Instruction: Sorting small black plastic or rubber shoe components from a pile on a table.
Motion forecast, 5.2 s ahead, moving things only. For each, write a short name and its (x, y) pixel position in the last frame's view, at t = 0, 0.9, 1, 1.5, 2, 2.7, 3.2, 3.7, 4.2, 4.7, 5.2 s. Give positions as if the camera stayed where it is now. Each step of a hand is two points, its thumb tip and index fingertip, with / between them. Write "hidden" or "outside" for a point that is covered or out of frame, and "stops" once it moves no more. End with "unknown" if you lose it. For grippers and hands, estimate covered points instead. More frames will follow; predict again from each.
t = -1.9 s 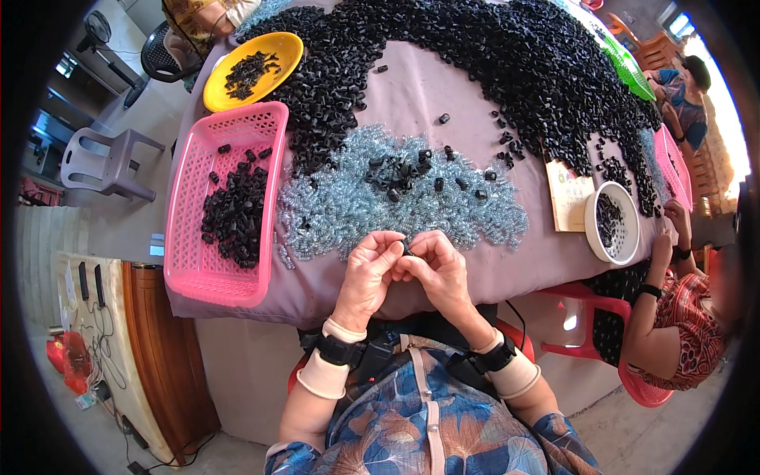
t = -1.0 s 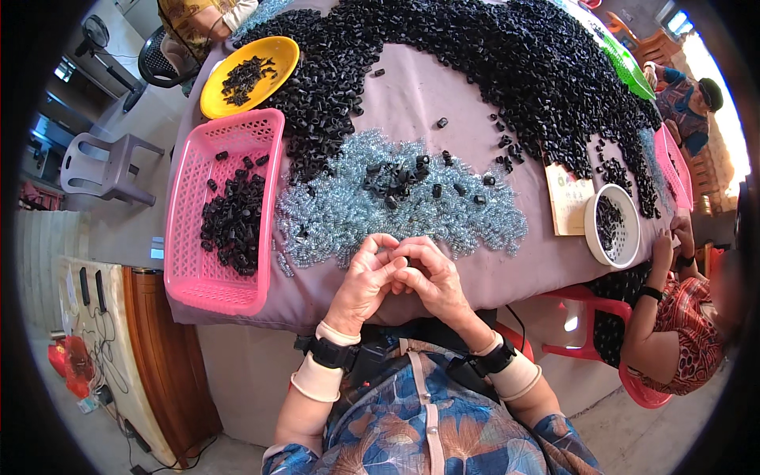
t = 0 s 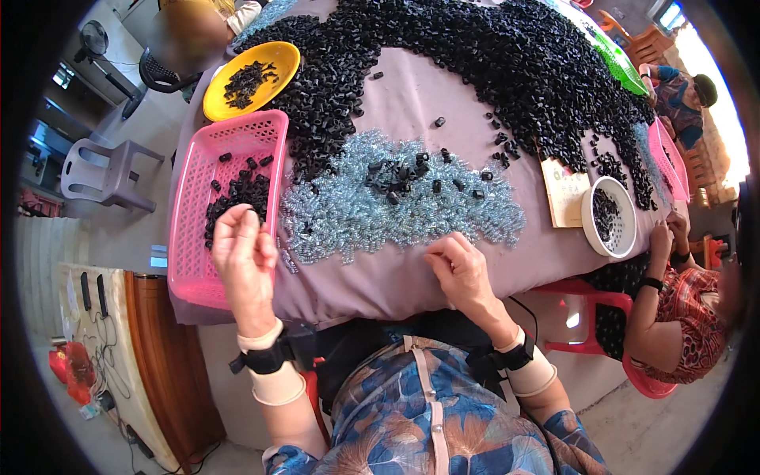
black plastic cap: (392, 198) (393, 197) (394, 199) (389, 209) (407, 250) (404, 253) (402, 253) (404, 250) stops
left hand: (248, 212)/(248, 208) (398, 204)/(391, 189) (399, 205)/(391, 192) (388, 213)/(393, 198) (410, 255)/(410, 244) (407, 256)/(407, 244) stops
right hand: (433, 256)/(434, 253) (407, 258)/(411, 250) (409, 256)/(413, 250) (423, 252)/(422, 242) (425, 247)/(423, 241) (417, 254)/(419, 248) (416, 254)/(417, 251) (436, 242)/(436, 236) (502, 166)/(509, 167) (518, 163)/(519, 156) (420, 249)/(420, 247)

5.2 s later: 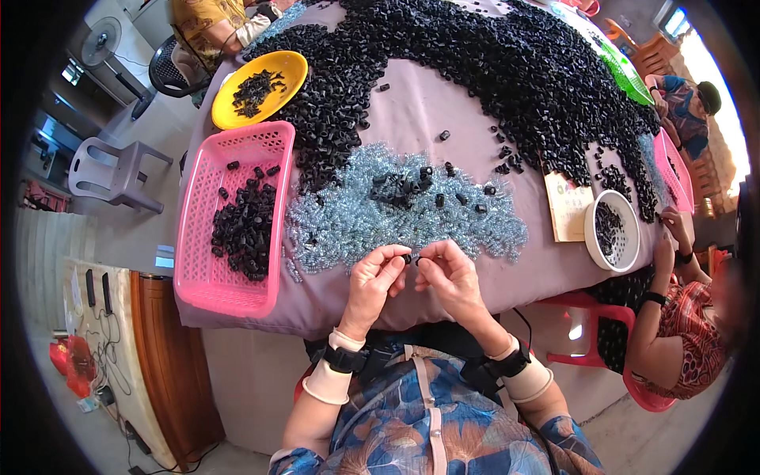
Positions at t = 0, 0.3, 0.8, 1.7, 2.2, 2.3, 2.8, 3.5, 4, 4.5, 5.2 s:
black plastic cap: (406, 259) (407, 259) (409, 260) (404, 267) (403, 276) (403, 275) (396, 265) hidden hidden hidden hidden
black plastic cap: (439, 199) (439, 199) (439, 199) (439, 199) (439, 199) (439, 199) (439, 199) (439, 199) (439, 199) (440, 204) (410, 250)
left hand: (402, 259)/(409, 252) (403, 258)/(409, 253) (400, 257)/(408, 254) (401, 263)/(405, 258) (401, 271)/(399, 256) (403, 273)/(400, 259) (401, 267)/(400, 254) (245, 231)/(232, 219) (424, 230)/(423, 214) (441, 213)/(438, 201) (414, 257)/(412, 239)
right hand: (422, 261)/(422, 259) (418, 262)/(415, 257) (416, 263)/(416, 258) (404, 274)/(410, 268) (397, 288)/(395, 267) (397, 289)/(396, 269) (406, 281)/(407, 261) (410, 271)/(408, 265) (418, 271)/(418, 264) (435, 264)/(436, 258) (435, 259)/(437, 255)

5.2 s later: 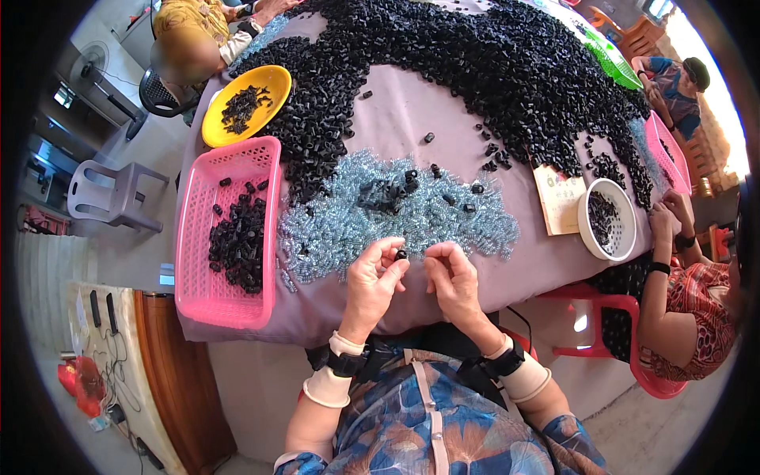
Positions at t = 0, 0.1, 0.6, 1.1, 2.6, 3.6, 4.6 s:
black plastic cap: (400, 254) (402, 261) (408, 270) (407, 268) (406, 267) stops
clear bluish small part: (424, 255) (422, 256) (414, 267) (415, 266) (409, 260) (404, 260) hidden
left hand: (405, 261)/(402, 243) (403, 264)/(400, 246) (412, 273)/(410, 262) (410, 274)/(411, 264) (407, 274)/(411, 263) stops
right hand: (427, 262)/(428, 257) (426, 260)/(427, 255) (421, 267)/(417, 263) (420, 270)/(409, 260) (416, 261)/(415, 254) (412, 266)/(407, 255) (416, 269)/(415, 262)

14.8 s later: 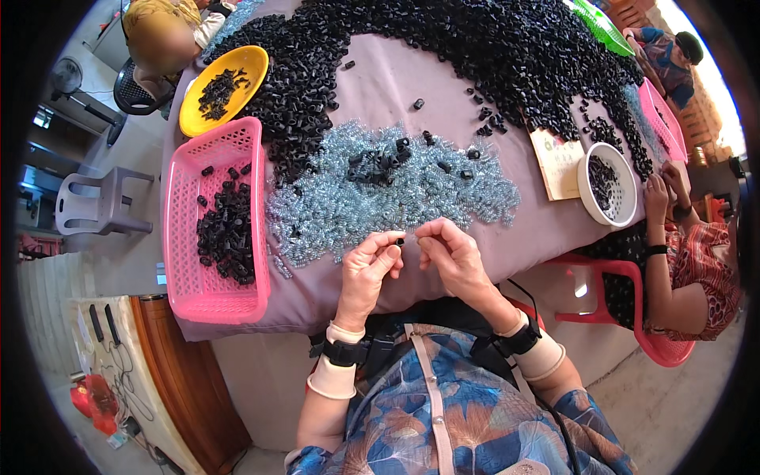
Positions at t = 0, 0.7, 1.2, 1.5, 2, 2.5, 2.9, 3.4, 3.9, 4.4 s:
small black insert: hidden hidden hidden hidden hidden hidden hidden (443, 211) (408, 241) (410, 241)
right hand: (423, 241)/(419, 236) (409, 246)/(408, 245) (412, 250)/(413, 245) (411, 253)/(414, 251) (413, 254)/(412, 244) (484, 154)/(481, 151) (489, 132)/(479, 127) (452, 215)/(441, 205) (415, 248)/(407, 232) (415, 244)/(409, 234)

